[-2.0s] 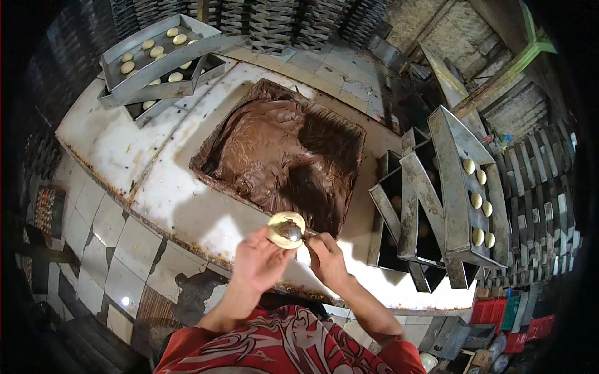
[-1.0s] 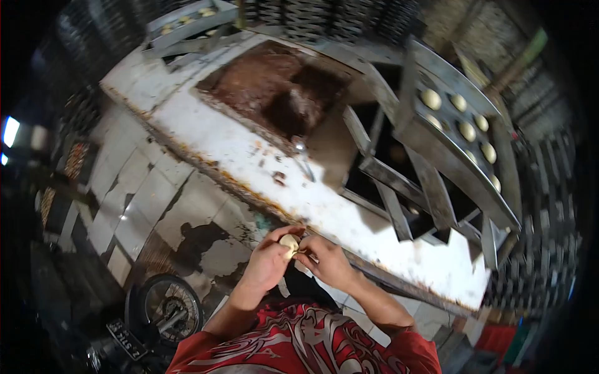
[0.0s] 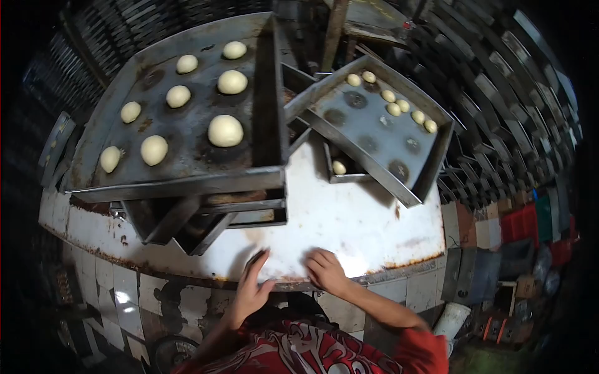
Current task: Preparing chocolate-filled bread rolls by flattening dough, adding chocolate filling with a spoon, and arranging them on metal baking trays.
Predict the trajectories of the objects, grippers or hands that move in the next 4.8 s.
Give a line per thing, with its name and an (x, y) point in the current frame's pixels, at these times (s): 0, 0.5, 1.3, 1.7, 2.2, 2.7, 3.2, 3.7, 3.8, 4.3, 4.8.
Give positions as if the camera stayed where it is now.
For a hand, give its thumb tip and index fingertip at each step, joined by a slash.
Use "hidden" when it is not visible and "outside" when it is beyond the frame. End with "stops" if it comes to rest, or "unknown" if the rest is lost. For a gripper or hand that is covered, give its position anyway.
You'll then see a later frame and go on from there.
metal spoon: (124, 222) (124, 222) (124, 222) (124, 222) (124, 222) (124, 222) (125, 232) (107, 211) (104, 208) (133, 216) (126, 220)
pale dough ball: (394, 109) (394, 109) hidden hidden (406, 128) (183, 331) (129, 273) (98, 242) (95, 237) (78, 236) (111, 283)
left hand: (275, 280)/(269, 256) (239, 288)/(243, 277) (197, 292)/(205, 282) (276, 288)/(287, 280) (294, 269)/(301, 263) (188, 323)/(184, 304) (138, 269)/(133, 261) (101, 244)/(107, 237) (98, 239)/(104, 232) (85, 244)/(89, 229) (123, 281)/(122, 268)
right hand: (316, 263)/(312, 257) (330, 254)/(332, 247) (141, 85)/(158, 76) (338, 22)/(342, 23) (400, 127)/(404, 125) (165, 296)/(168, 297) (127, 231)/(125, 227) (113, 202)/(116, 202) (105, 205)/(108, 206) (141, 225)/(135, 217) (133, 290)/(122, 279)

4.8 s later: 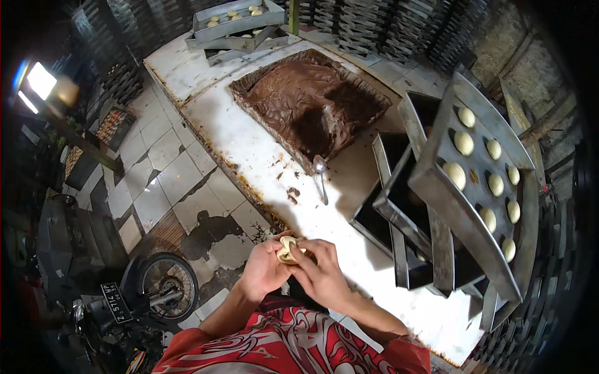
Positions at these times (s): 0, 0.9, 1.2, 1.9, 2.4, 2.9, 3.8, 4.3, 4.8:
metal spoon: (322, 180) (322, 180) (322, 180) (322, 180) (322, 180) (322, 180) (322, 180) (328, 173) (317, 168)
pale dough ball: (289, 250) (426, 347) (464, 350) hidden hidden (496, 304) stops
pale dough ball: (517, 288) (517, 288) (517, 288) (517, 288) (517, 288) (517, 288) (348, 350) (287, 277) (271, 175)
left hand: (283, 243)/(293, 230) (408, 330)/(417, 320) (452, 347)/(460, 334) (390, 328)/(399, 313) (402, 341)/(408, 335) (422, 340)/(422, 339) (327, 348)/(340, 332) (289, 276)/(288, 265) (263, 182)/(274, 173)
right hand: (299, 266)/(296, 249) (408, 351)/(418, 345) (443, 344)/(446, 341) (445, 311)/(447, 309) (429, 335)/(437, 328) (496, 289)/(496, 282) (349, 307)/(343, 307) (321, 183)/(326, 179) (312, 147)/(313, 145)

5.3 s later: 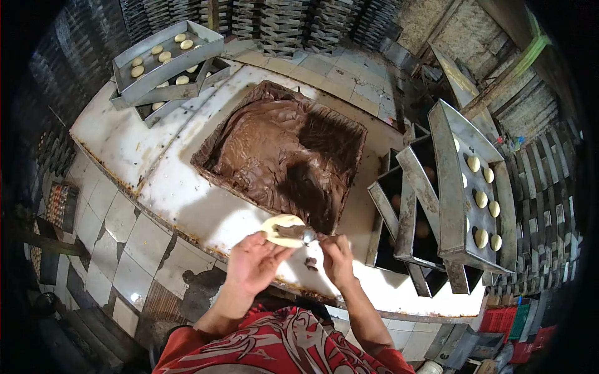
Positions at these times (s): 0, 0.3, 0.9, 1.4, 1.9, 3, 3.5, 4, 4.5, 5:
metal spoon: (318, 238) (330, 236) (332, 238) (332, 238) (332, 238) (332, 238) (332, 238) (332, 238) (328, 234) (320, 241)
pale dough ball: (284, 231) (293, 261) (345, 345) (421, 327) hidden (485, 243) stops
pale dough ball: (500, 236) (500, 236) (500, 236) (500, 236) (500, 236) (500, 236) (499, 245) (408, 362) (332, 325) (297, 278)
left hand: (258, 235)/(274, 227) (269, 264)/(276, 248) (329, 327)/(330, 312) (412, 316)/(410, 309) (434, 307)/(438, 294) (447, 313)/(451, 301) (458, 311)/(451, 304) (388, 362)/(388, 350) (329, 318)/(324, 307) (289, 282)/(293, 267)
right hand: (325, 248)/(321, 242) (335, 252)/(335, 243) (346, 334)/(348, 331) (402, 335)/(405, 328) (440, 295)/(439, 296) (473, 245)/(472, 233) (490, 247)/(494, 243) (404, 335)/(397, 337) (330, 243)/(336, 237) (305, 207)/(304, 206)

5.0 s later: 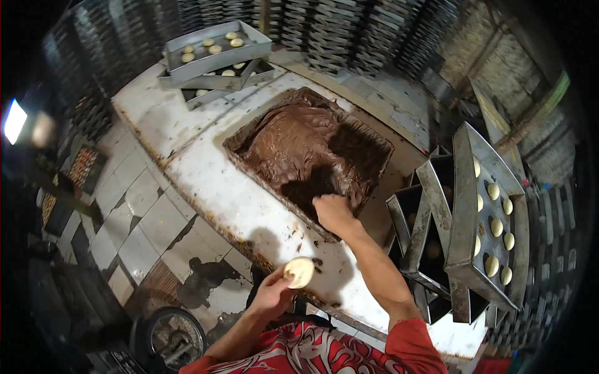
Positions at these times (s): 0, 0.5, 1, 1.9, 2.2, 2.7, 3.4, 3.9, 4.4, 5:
pale dough ball: (299, 272) (291, 221) (318, 315) (419, 371) (460, 330) (478, 299) (494, 259) (495, 262) (495, 262) hidden
pale dough ball: (509, 264) (509, 264) (509, 264) (509, 264) (509, 264) (509, 264) (509, 264) (501, 280) outside (319, 326)
left hand: (291, 276)/(298, 264) (269, 223)/(289, 219) (308, 306)/(318, 290) (409, 370)/(416, 351) (441, 332)/(452, 317) (419, 348)/(423, 337) (427, 336)/(423, 332) (444, 337)/(439, 332) outside/(377, 372) (323, 325)/(318, 313)
right hand: (322, 209)/(321, 208) (329, 258)/(329, 253) (318, 293)/(311, 292) (402, 358)/(406, 354) (454, 322)/(451, 319) (441, 318)/(441, 318) (479, 250)/(477, 250) (499, 284)/(502, 282) (394, 350)/(379, 357) (336, 249)/(339, 245)

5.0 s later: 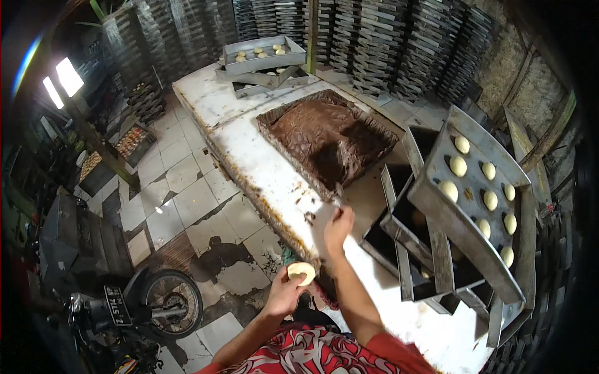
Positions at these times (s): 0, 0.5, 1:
metal spoon: (338, 205) (333, 198) (327, 191)
pale dough ball: (300, 273) (290, 205) (280, 155)
left hand: (305, 275)/(305, 264) (283, 218)/(294, 211) (267, 157)/(285, 157)
right hand: (335, 211)/(339, 209) (330, 172)/(332, 173) (334, 207)/(333, 201)

